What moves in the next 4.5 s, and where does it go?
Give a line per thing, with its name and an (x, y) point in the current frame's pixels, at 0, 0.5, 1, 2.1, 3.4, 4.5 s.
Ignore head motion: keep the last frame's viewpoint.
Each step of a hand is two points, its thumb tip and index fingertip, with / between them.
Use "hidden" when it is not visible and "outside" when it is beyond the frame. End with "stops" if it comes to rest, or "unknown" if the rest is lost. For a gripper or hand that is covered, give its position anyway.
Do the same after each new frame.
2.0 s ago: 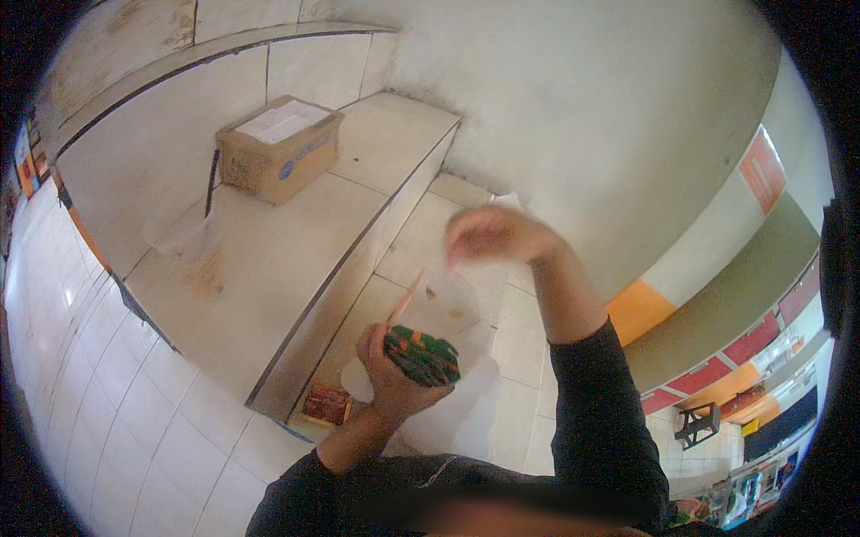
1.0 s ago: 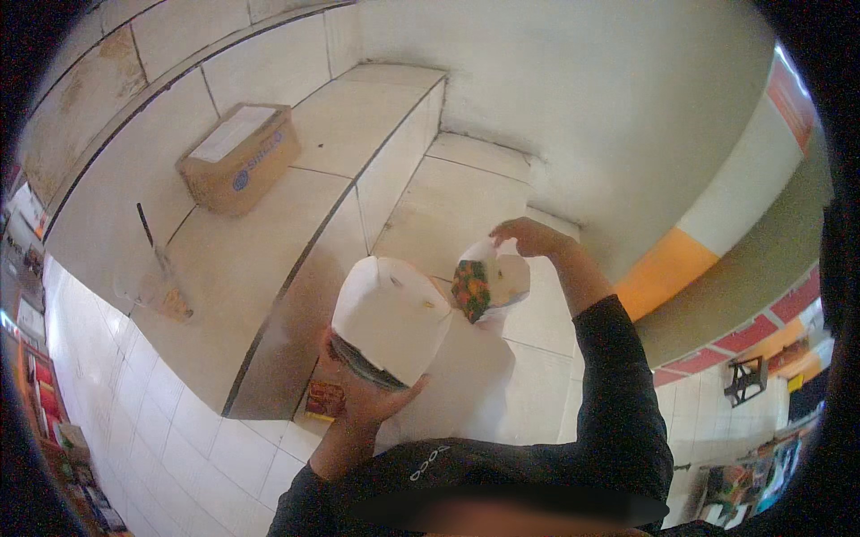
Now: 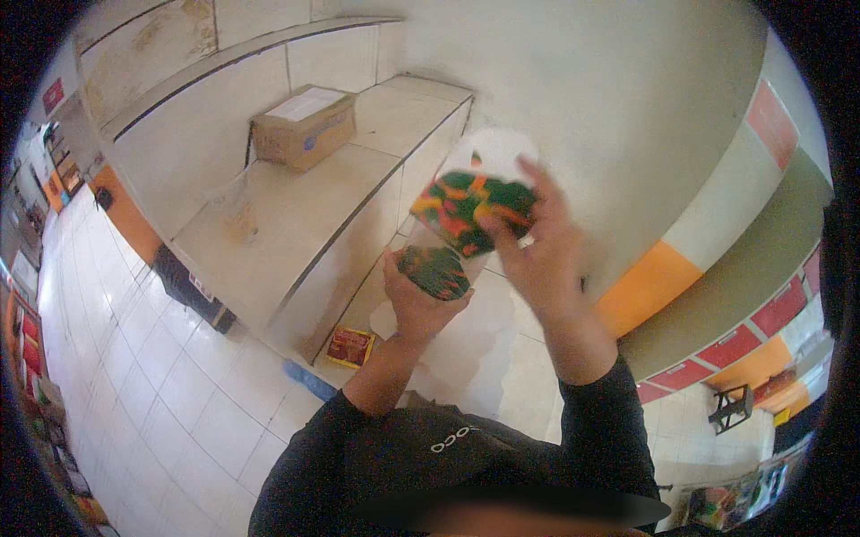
stack of folded green patterned paper food boxes: (433, 270) (434, 281) (451, 278) (441, 285) (450, 269) (506, 208)
small bunch of green patterned paper food boxes: (476, 199) (456, 237) hidden hidden hidden hidden
left hand: (463, 290)/(404, 251) (470, 286)/(412, 252) (484, 298)/(425, 252) (407, 306)/(380, 235) (422, 303)/(416, 246) (382, 346)/(357, 302)
right hand: (492, 213)/(521, 160) (469, 245)/(465, 204) (457, 259)/(452, 237) (535, 259)/(556, 200) (435, 332)/(450, 271) (480, 268)/(524, 248)

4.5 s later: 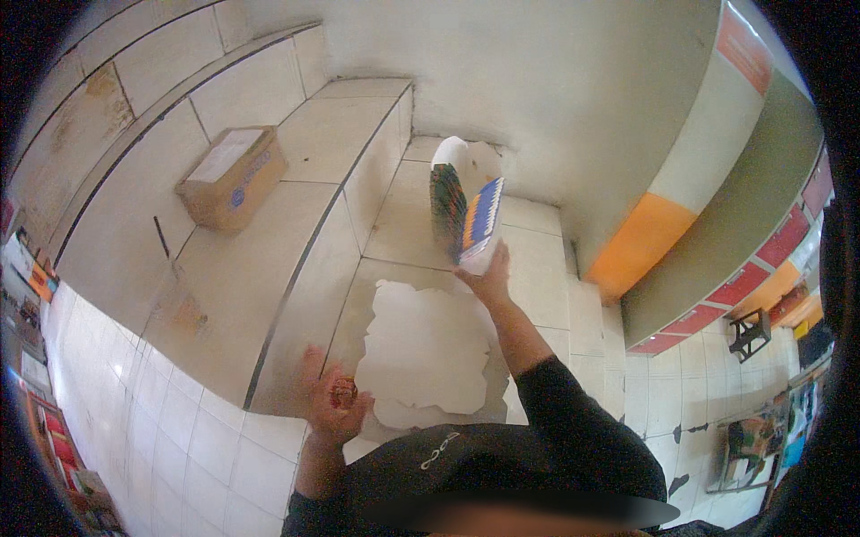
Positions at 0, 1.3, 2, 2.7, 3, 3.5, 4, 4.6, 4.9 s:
clear plastic cup with black straw: (177, 303) (327, 472) (388, 520) (387, 514) (381, 511) (380, 508) (379, 508) (377, 498) (254, 424)
left hand: (367, 393)/(330, 357) (344, 472)/(325, 433) (372, 483)/(382, 465) (374, 485)/(372, 457) (366, 481)/(363, 455) (371, 483)/(363, 453) (369, 484)/(362, 454) (377, 481)/(373, 453) (292, 439)/(241, 402)
right hand: (458, 272)/(500, 240) (484, 416)/(488, 402) (475, 414)/(477, 389) stops

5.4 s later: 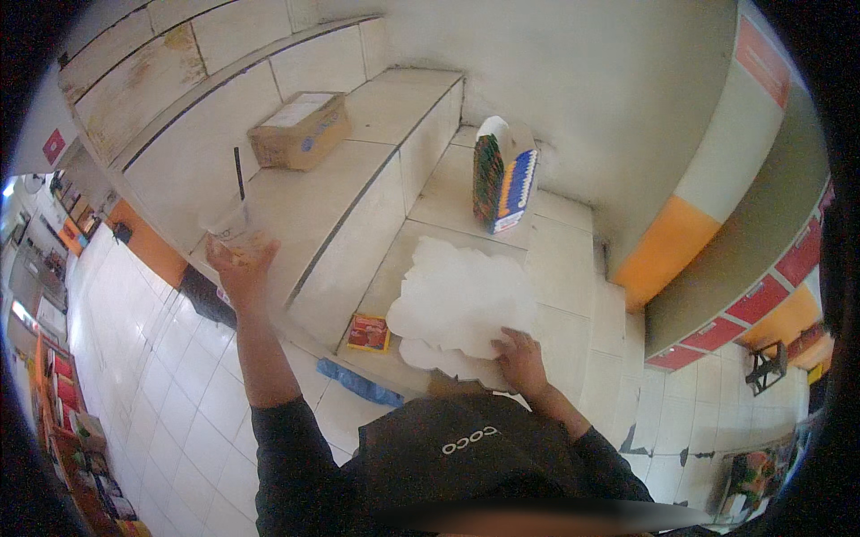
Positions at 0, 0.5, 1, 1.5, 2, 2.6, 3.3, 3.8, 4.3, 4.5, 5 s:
colorful foldable paper box sheet with white back: (464, 298) (548, 333) (624, 449) (573, 525) (589, 531) (648, 523) outside outside outside outside outside
left hand: (270, 248)/(216, 238) (459, 326)/(430, 263) (544, 393)/(549, 381) (561, 414)/(564, 445) (562, 458)/(565, 459) (572, 493)/(583, 490) outside outside (517, 534)/outside outside (506, 534)/outside
right hand: (499, 359)/(496, 342) (583, 338)/(576, 336) (594, 418)/(641, 409) (553, 459)/(578, 450) (555, 453)/(591, 454) (541, 505)/(563, 517) outside outside (479, 536)/(475, 536) (483, 535)/outside (483, 533)/outside

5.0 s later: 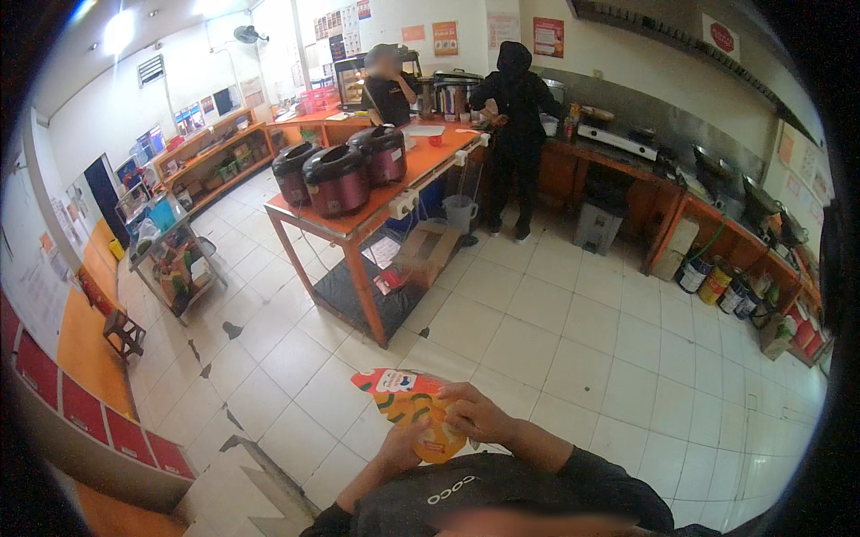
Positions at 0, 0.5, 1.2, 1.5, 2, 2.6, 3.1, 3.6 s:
colorful foldable paper box sheet with white back: (417, 411) (414, 422) (429, 403) (442, 426) (452, 443) (470, 438) stops
left hand: (427, 419)/(433, 410) (448, 455)/(453, 425) (454, 443)/(459, 425) (453, 458)/(461, 441) (455, 444)/(461, 436) (456, 432)/(468, 420) (460, 438)/(471, 430) (459, 435)/(469, 429)
right hand: (446, 423)/(447, 413) (465, 447)/(434, 396) (451, 425)/(451, 390) (443, 435)/(434, 396) (454, 430)/(446, 413) (492, 418)/(475, 415) (500, 423)/(476, 423) (480, 422)/(474, 414)

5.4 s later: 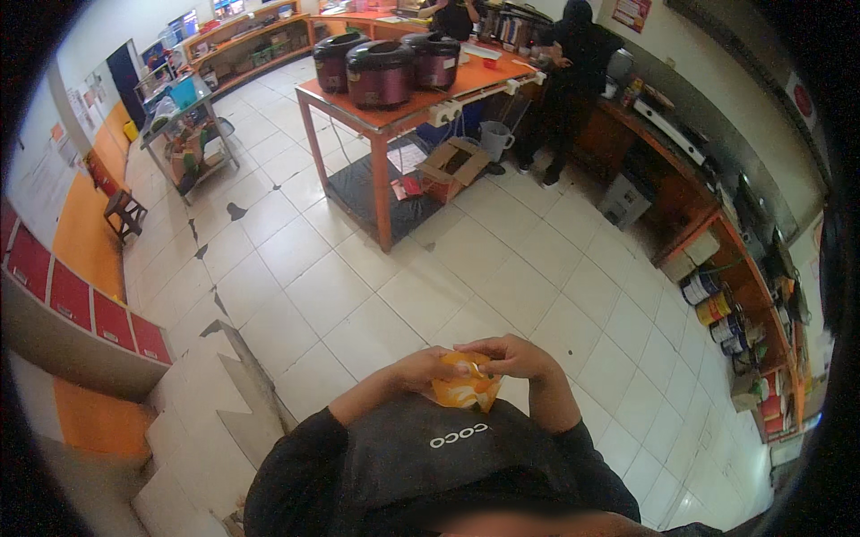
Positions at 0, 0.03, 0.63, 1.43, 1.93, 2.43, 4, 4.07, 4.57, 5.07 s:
colorful foldable paper box sheet with white back: (465, 381) (462, 379) (465, 360) (456, 338) (458, 338) (455, 344) (450, 341) (450, 341) (452, 330) (461, 359)
left hand: (466, 367)/(473, 370) (465, 367)/(473, 372) (465, 343)/(471, 340) (455, 343)/(467, 339) (450, 330)/(465, 320) (443, 322)/(473, 340) (448, 340)/(453, 338) (448, 342)/(454, 338) (448, 354)/(457, 340) (458, 353)/(474, 343)
right hand: (478, 367)/(460, 348) (478, 369)/(459, 349) (483, 332)/(477, 326) (472, 342)/(475, 325) (465, 351)/(482, 298) (473, 345)/(466, 328) (478, 359)/(489, 362) (477, 363)/(488, 362) (462, 364)/(477, 305) (477, 346)/(471, 327)

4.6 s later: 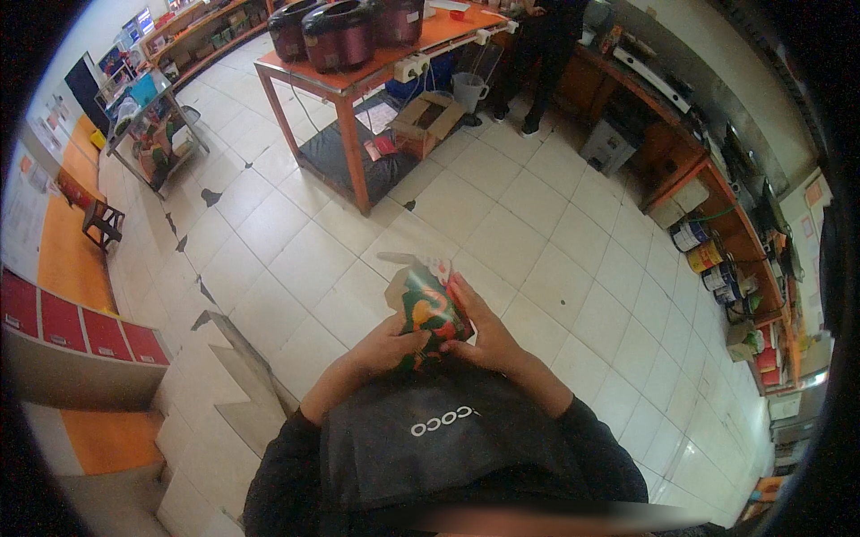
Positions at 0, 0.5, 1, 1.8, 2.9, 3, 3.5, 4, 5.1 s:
colorful foldable paper box sheet with white back: (430, 311) (441, 343) (453, 343) stops
left hand: (427, 338)/(437, 320) (436, 339)/(454, 324) (449, 342)/(454, 342) (451, 339)/(453, 341) (451, 343)/(454, 344) stops
right hand: (443, 348)/(455, 283) (459, 326)/(450, 306) (478, 349)/(452, 339) (462, 344)/(452, 313) (465, 348)/(454, 325) (465, 347)/(457, 323) (468, 345)/(458, 320) (476, 343)/(463, 330) (477, 349)/(466, 337)

